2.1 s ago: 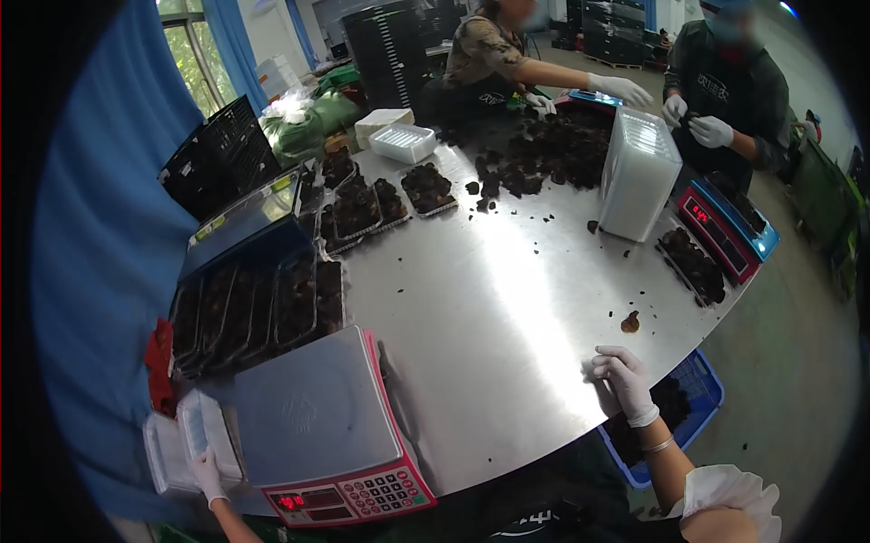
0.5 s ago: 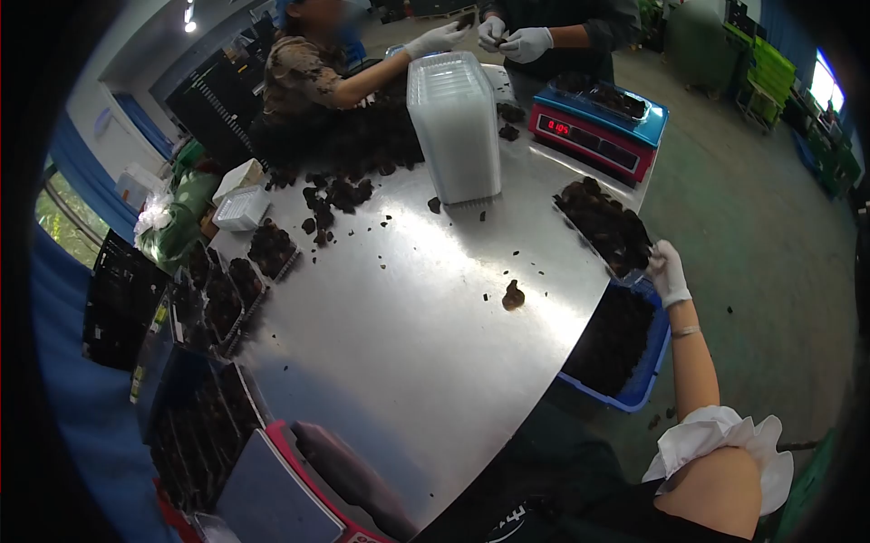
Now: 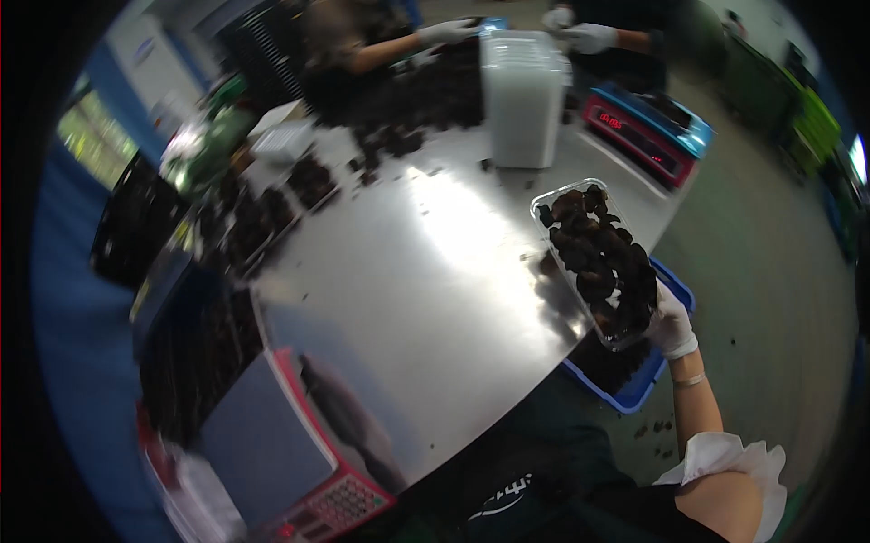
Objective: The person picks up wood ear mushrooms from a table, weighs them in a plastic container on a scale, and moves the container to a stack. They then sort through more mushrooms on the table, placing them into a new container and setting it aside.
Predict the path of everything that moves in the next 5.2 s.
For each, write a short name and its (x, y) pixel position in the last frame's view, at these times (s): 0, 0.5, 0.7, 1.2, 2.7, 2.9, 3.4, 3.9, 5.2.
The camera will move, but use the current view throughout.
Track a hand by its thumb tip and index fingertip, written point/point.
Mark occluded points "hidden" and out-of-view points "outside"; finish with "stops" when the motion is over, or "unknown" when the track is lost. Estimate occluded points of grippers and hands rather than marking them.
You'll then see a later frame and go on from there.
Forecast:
clear tray filled with mushrooms: (598, 265) (309, 412) (295, 430) (299, 426) (344, 352) (279, 348) (188, 338) (200, 341) (221, 334)
empty clear plastic tray: hidden outside outside outside (212, 446) (244, 459) stops
left hand: (193, 541)/outside outside outside outside (221, 521)/(215, 522) (294, 501)/(268, 496) (451, 463)/(443, 469) (446, 462)/(443, 466) (435, 436)/(435, 440)
right hand: (641, 322)/(609, 270) (371, 419)/(325, 388) (332, 435)/(301, 402) (353, 412)/(332, 384) (412, 364)/(374, 317) (331, 361)/(302, 315) (210, 352)/(197, 313) (209, 362)/(206, 333) (420, 186)/(414, 168)

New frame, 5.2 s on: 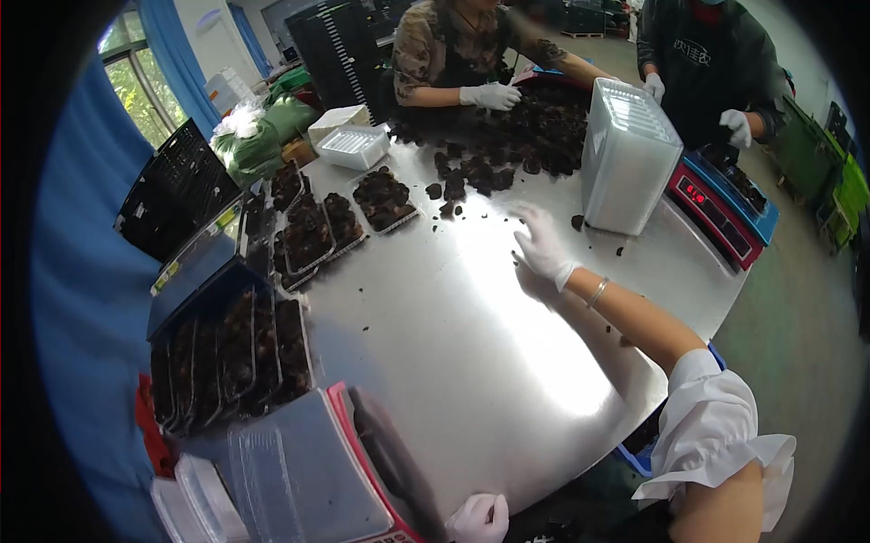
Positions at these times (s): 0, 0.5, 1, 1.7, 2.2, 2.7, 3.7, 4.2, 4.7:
large black wood ear mushroom: hidden hidden hidden (535, 306) (530, 350) (535, 382) (542, 442) stops
ruffled black wood ear mushroom: hidden hidden hidden hidden hidden hidden (437, 373) (407, 422) (407, 422)

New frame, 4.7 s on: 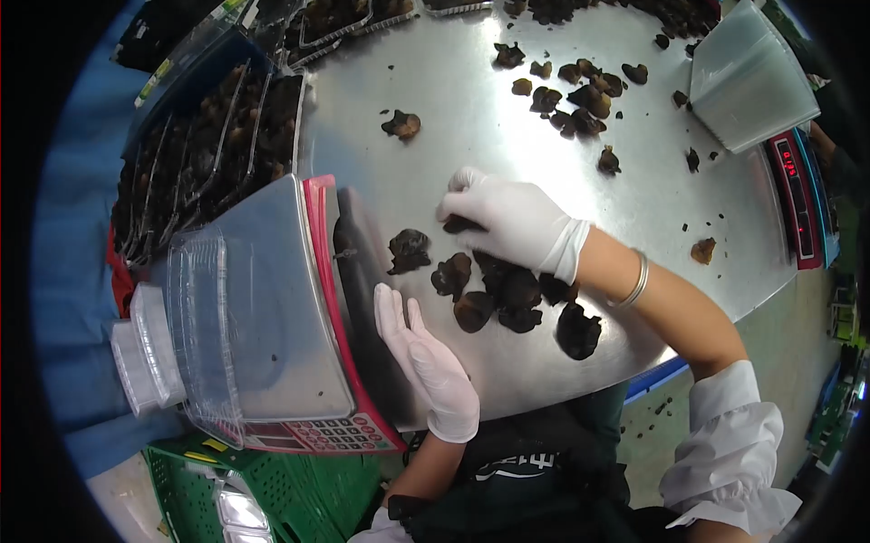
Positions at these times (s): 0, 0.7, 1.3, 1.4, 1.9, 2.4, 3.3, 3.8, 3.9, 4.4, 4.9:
round brown wood ear mushroom: (557, 285) (557, 285) (595, 263) stops
thin brown wood ear mushroom: hidden (520, 296) (520, 296) (520, 296) (564, 290) (563, 310) (697, 408) (790, 390) (790, 390) hidden hidden
small dark wood ear mushroom: (519, 318) (519, 318) (519, 318) (519, 318) (519, 318) (509, 362) (522, 390) (511, 357) (504, 329) stops
curled brown and black mushroom: (401, 125) (401, 125) (401, 125) (401, 125) (401, 125) (401, 125) (401, 125) (401, 125) (401, 125) (401, 125) (463, 266)
left hand: (411, 348)/(381, 292) (510, 326)/(489, 276) (498, 359)/(511, 354) (494, 363)/(506, 360) (471, 353)/(475, 338) (515, 369)/(506, 345) (543, 409)/(533, 388) (524, 377)/(516, 354) (525, 367)/(515, 337) (455, 320)/(421, 266) (412, 338)/(393, 274)
right hand: (474, 232)/(452, 211) (730, 298)/(739, 271) (627, 266)/(618, 265) (614, 279)/(606, 266) (588, 288)/(584, 286) (591, 312)/(585, 300) (696, 379)/(700, 367) (753, 360)/(753, 331) (724, 342)/(722, 304) (458, 186)/(440, 156) (481, 294)/(459, 257)

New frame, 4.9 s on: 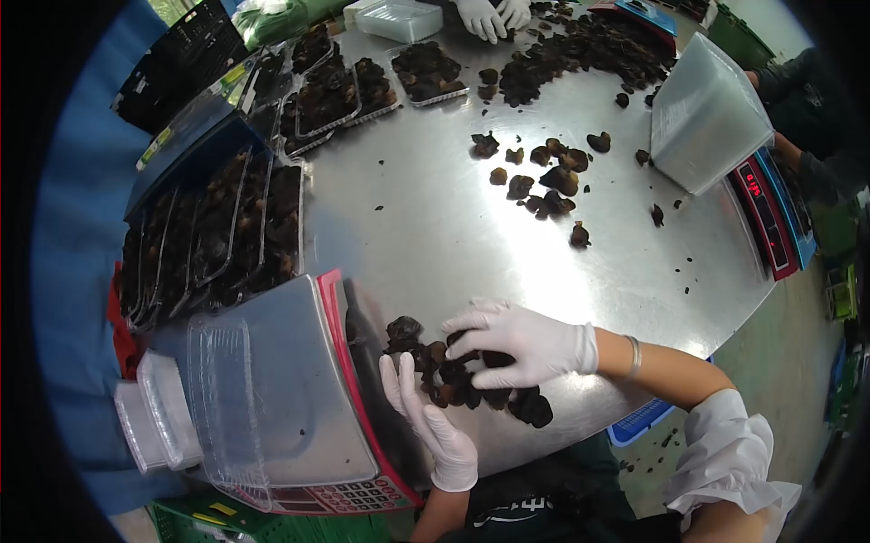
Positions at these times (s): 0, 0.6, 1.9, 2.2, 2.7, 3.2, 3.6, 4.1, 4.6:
broad brown wood ear mushroom: hidden (576, 159) (576, 159) (576, 159) (576, 159) (576, 159) (576, 159) (576, 159) (583, 177)
jagged dark wood ear mushroom: (484, 144) (484, 144) (484, 144) (484, 144) (484, 144) (484, 144) (473, 208) hidden hidden
left hand: (424, 410)/(402, 358) (441, 399)/(422, 352) (457, 385)/(430, 348) (456, 385)/(431, 349) (461, 385)/(429, 349) (467, 381)/(433, 346) stops
right hand: (477, 369)/(456, 340) (610, 258)/(609, 247) (511, 307)/(483, 293) (470, 277)/(465, 222) (558, 203)/(554, 183) (488, 209)/(486, 203) (480, 209)/(466, 195) (591, 161)/(590, 156) (601, 176)/(591, 170)

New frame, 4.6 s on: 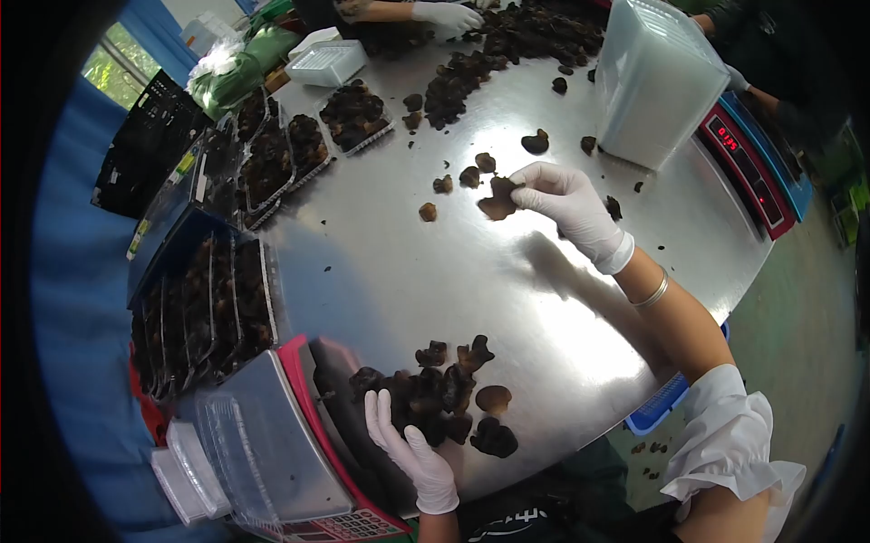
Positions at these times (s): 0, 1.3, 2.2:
left hand: (410, 425)/(382, 395) (411, 425)/(383, 395) (400, 441)/(382, 406)
right hand: (513, 196)/(504, 190) (369, 247)/(368, 207) (738, 286)/(751, 277)

